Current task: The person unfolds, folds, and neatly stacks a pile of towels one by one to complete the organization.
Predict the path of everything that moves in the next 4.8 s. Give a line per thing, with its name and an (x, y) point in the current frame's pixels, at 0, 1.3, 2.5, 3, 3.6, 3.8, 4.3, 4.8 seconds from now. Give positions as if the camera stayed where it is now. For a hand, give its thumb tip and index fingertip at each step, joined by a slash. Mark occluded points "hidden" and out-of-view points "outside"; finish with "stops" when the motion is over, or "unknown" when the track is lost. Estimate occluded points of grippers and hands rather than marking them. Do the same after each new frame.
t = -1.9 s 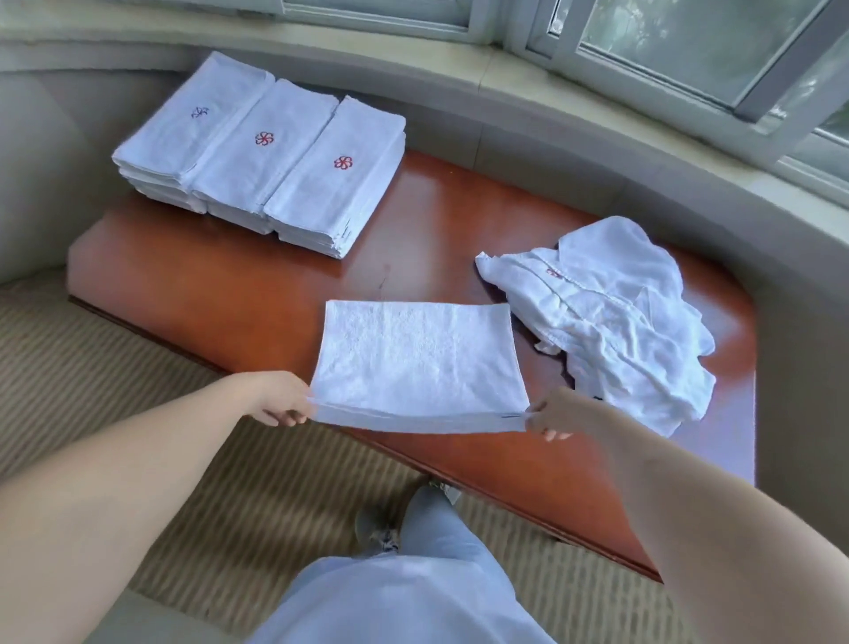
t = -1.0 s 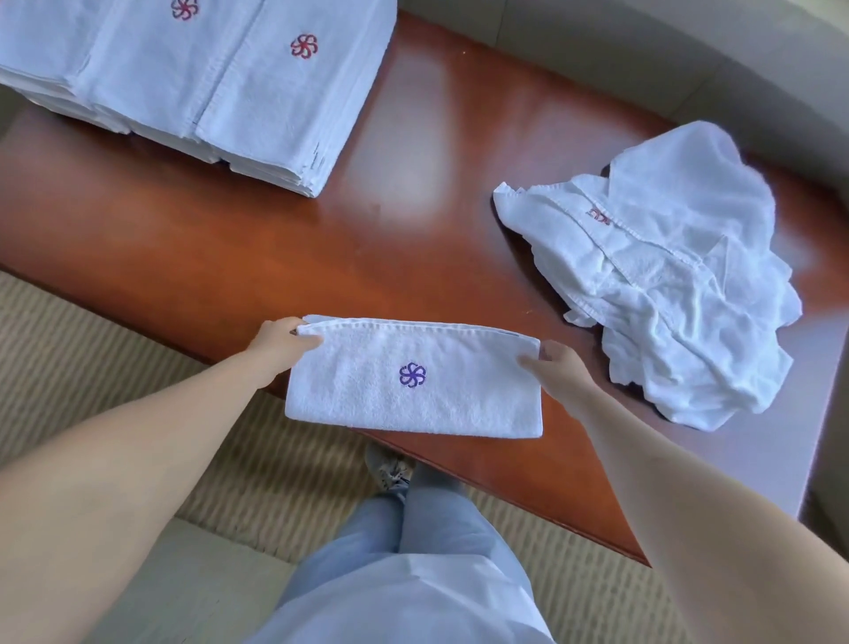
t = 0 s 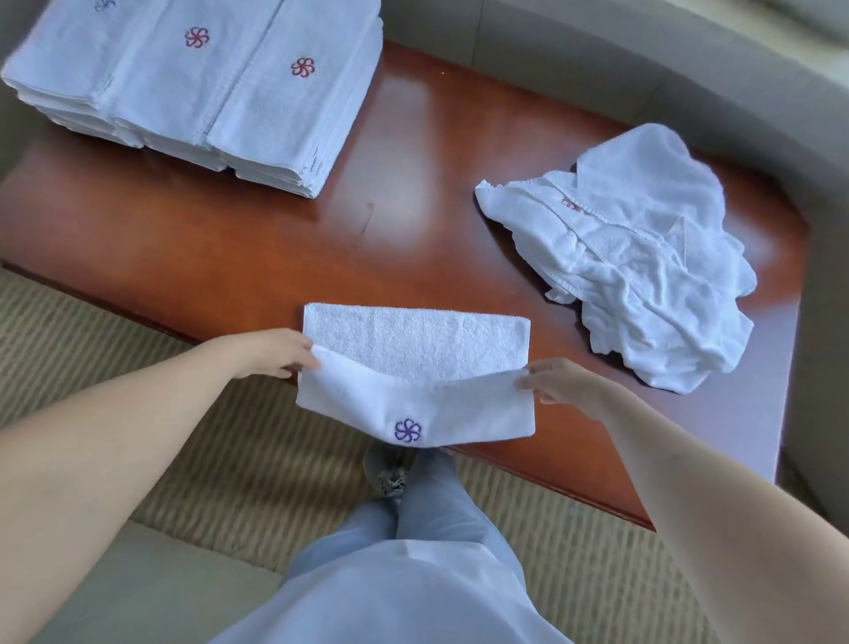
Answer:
white towel with purple flower: (414, 378) (412, 353) (411, 355) (412, 351) (439, 343) (431, 317) (312, 258) (44, 193)
left hand: (317, 367)/(308, 368) (315, 307)/(307, 305) (393, 358)/(373, 318) (481, 339)/(493, 308) (502, 292)/(511, 287) (473, 246)/(493, 235) (263, 169)/(263, 155) outside
right hand: (516, 384)/(520, 388) (526, 325)/(527, 331) (468, 354)/(476, 322) (523, 383)/(538, 386) (534, 356)/(536, 360) (531, 296)/(531, 296) (361, 169)/(355, 158) (58, 70)/(54, 56)

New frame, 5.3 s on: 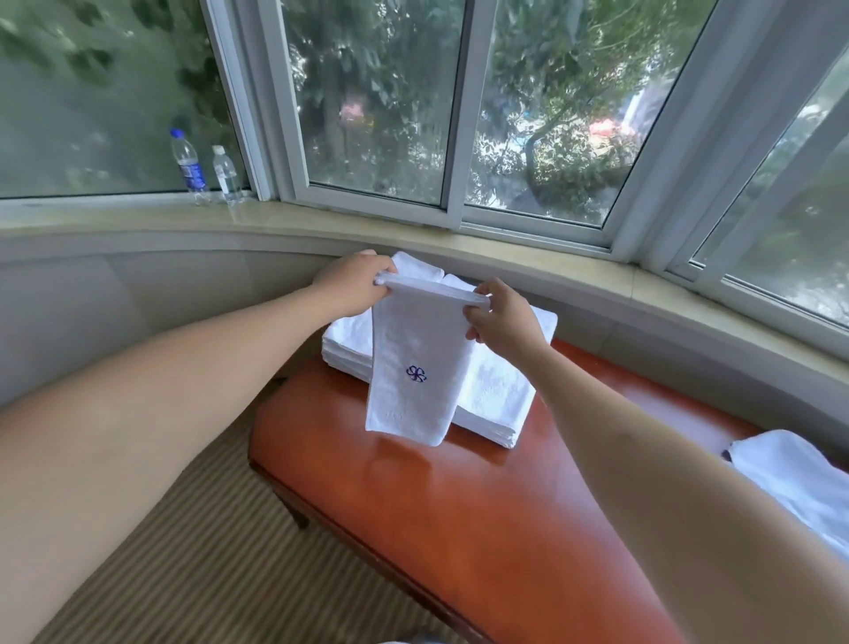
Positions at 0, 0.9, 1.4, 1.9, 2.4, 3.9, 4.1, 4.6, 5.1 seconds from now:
white towel with purple flower: (418, 367) (437, 305) (447, 319) (447, 340) (447, 330) stops
left hand: (386, 284)/(391, 280) (429, 228)/(434, 226) (447, 251)/(452, 251) (444, 300)/(452, 294) (425, 329)/(438, 319) outside/(672, 626) outside (776, 626)/(767, 607) (801, 586)/(780, 567)
right hand: (475, 311)/(473, 301) (490, 250)/(491, 244) (495, 266)/(495, 265) (462, 313)/(468, 300) (451, 339)/(456, 326) outside outside outside outside/(847, 610)

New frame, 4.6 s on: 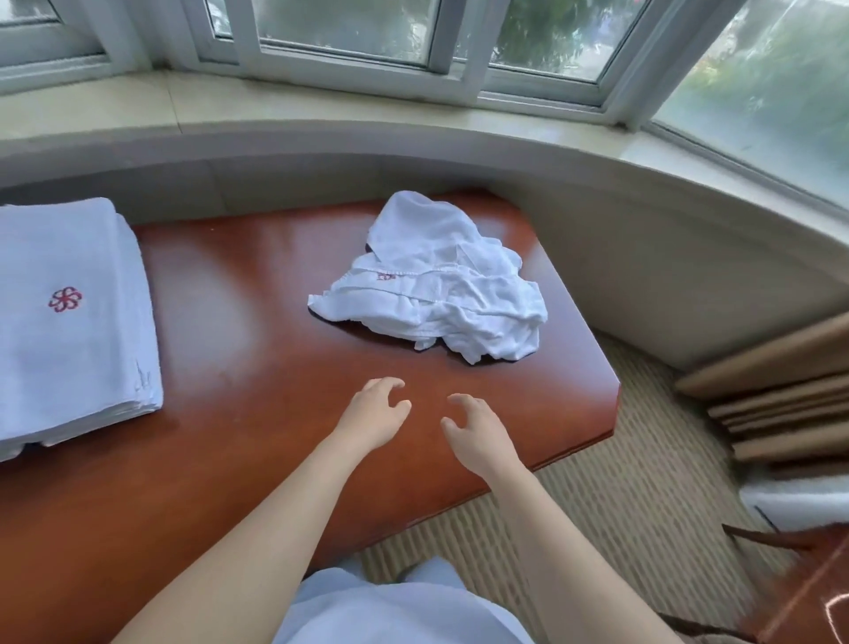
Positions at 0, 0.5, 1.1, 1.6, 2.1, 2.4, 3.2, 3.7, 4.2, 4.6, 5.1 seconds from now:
white towel with red flower: (427, 305) (427, 305) (429, 322) (430, 317) (431, 337) (408, 388) (384, 445) (398, 443) (413, 442) (471, 346) (348, 404)
left hand: (407, 400)/(404, 383) (422, 341)/(411, 332) (453, 295)/(441, 294) (445, 313)/(438, 317) (424, 385)/(419, 383) (386, 447)/(382, 437) (368, 479)/(341, 471) (404, 414)/(406, 411) (447, 370)/(456, 374) (433, 302)/(445, 294) (321, 492)/(302, 495)
right hand: (446, 417)/(450, 397) (457, 340)/(454, 328) (478, 285)/(472, 271) (468, 316)/(467, 310) (474, 391)/(461, 388) (464, 467)/(463, 454) (442, 424)/(447, 428) (428, 429)/(423, 434) (457, 360)/(446, 357) (446, 262)/(426, 244) (402, 428)/(386, 416)

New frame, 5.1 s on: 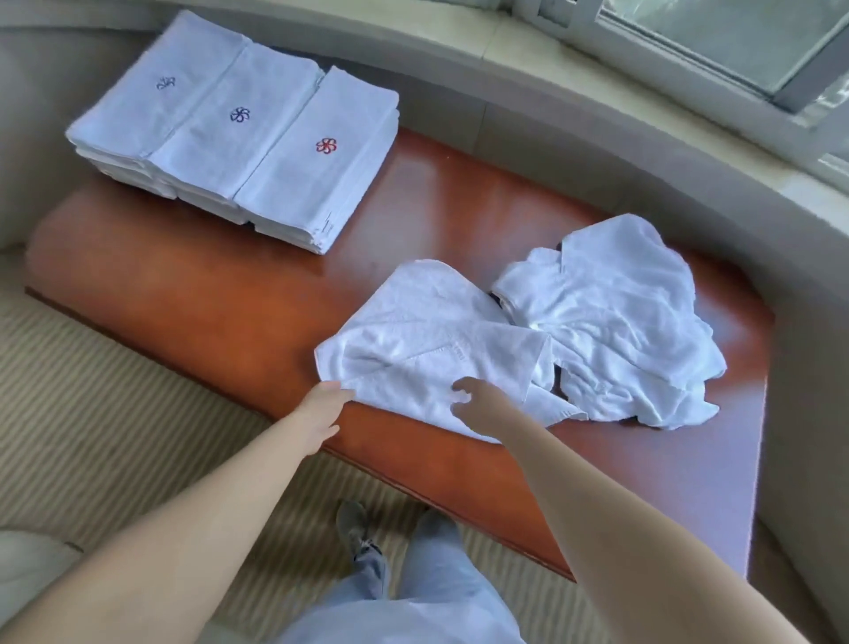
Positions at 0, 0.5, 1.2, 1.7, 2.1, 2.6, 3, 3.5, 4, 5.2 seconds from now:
white towel with red flower: (431, 348) (438, 349) (432, 361) (432, 360) (453, 262) (434, 286) (410, 342) (424, 306) (421, 399) (411, 333)
left hand: (358, 391)/(348, 384) (385, 384)/(392, 384) (329, 353)/(313, 353) (331, 297)/(329, 295) (273, 149)/(275, 151) (247, 142)/(229, 127) (242, 215)/(253, 201) (265, 240)/(259, 235) (265, 249)/(268, 243) (294, 391)/(288, 394)
right hand: (456, 405)/(453, 386) (514, 364)/(538, 360) (516, 369)/(519, 377) (542, 329)/(560, 325) (661, 247)/(662, 238) (601, 247)/(615, 221) (574, 316)/(582, 302) (639, 288)/(625, 303) (638, 298)/(627, 321) (507, 415)/(510, 419)

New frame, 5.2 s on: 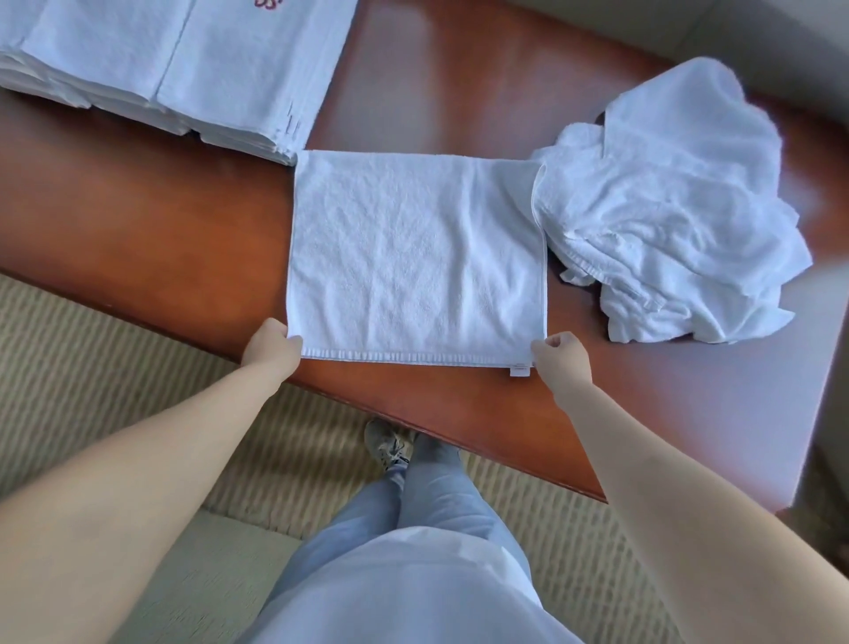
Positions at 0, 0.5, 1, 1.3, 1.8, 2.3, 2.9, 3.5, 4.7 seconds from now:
white towel with red flower: (418, 260) (420, 261) (419, 263) (416, 268) (403, 261) (417, 217) (405, 366) (408, 329) (411, 310)
left hand: (289, 340)/(283, 345) (303, 342)/(294, 349) (295, 341)/(288, 350) (277, 335)/(274, 338) (134, 166)/(134, 154) (66, 33)/(74, 19) (270, 426)/(276, 415) (262, 298)/(269, 300) (392, 309)/(392, 273)
right hand: (539, 347)/(543, 350) (535, 351)/(540, 348) (539, 347)/(543, 358) (564, 348)/(567, 356) (694, 219)/(694, 223) (778, 85)/(770, 62) (546, 440)/(545, 434) (554, 310)/(550, 324) (435, 310)/(438, 277)

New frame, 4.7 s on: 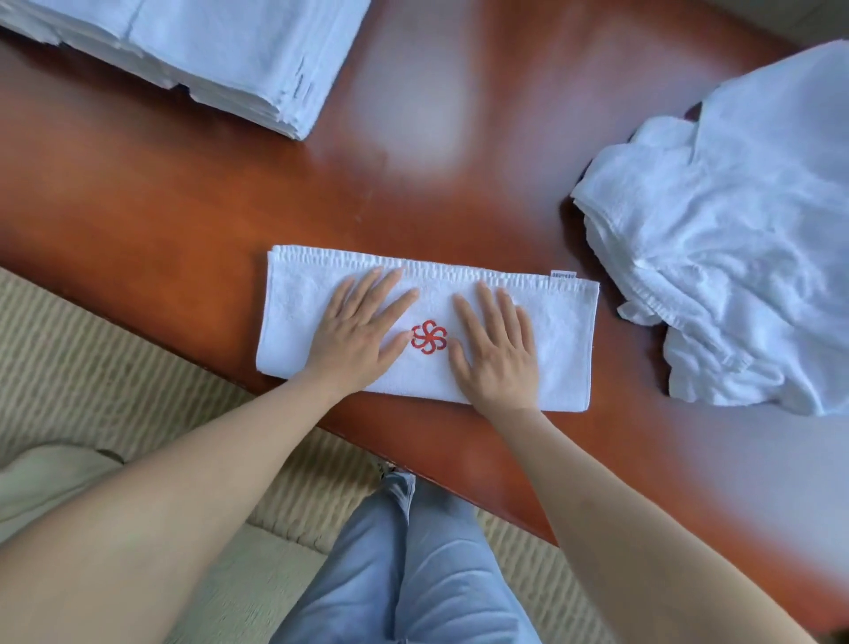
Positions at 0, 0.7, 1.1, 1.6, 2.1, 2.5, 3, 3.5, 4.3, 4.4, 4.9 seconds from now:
white towel with red flower: (428, 335) (429, 337) (438, 325) (488, 353) (390, 277) (73, 242) outside outside outside outside outside
left hand: (405, 330)/(410, 286) (403, 341)/(400, 294) (535, 312)/(565, 267) (576, 294)/(582, 294) (401, 153)/(416, 142) outside unknown
right hand: (458, 338)/(466, 298) (555, 371)/(574, 336) (573, 387)/(568, 392) (585, 398)/(582, 393) (532, 232)/(527, 213) (93, 82)/(69, 45) unknown

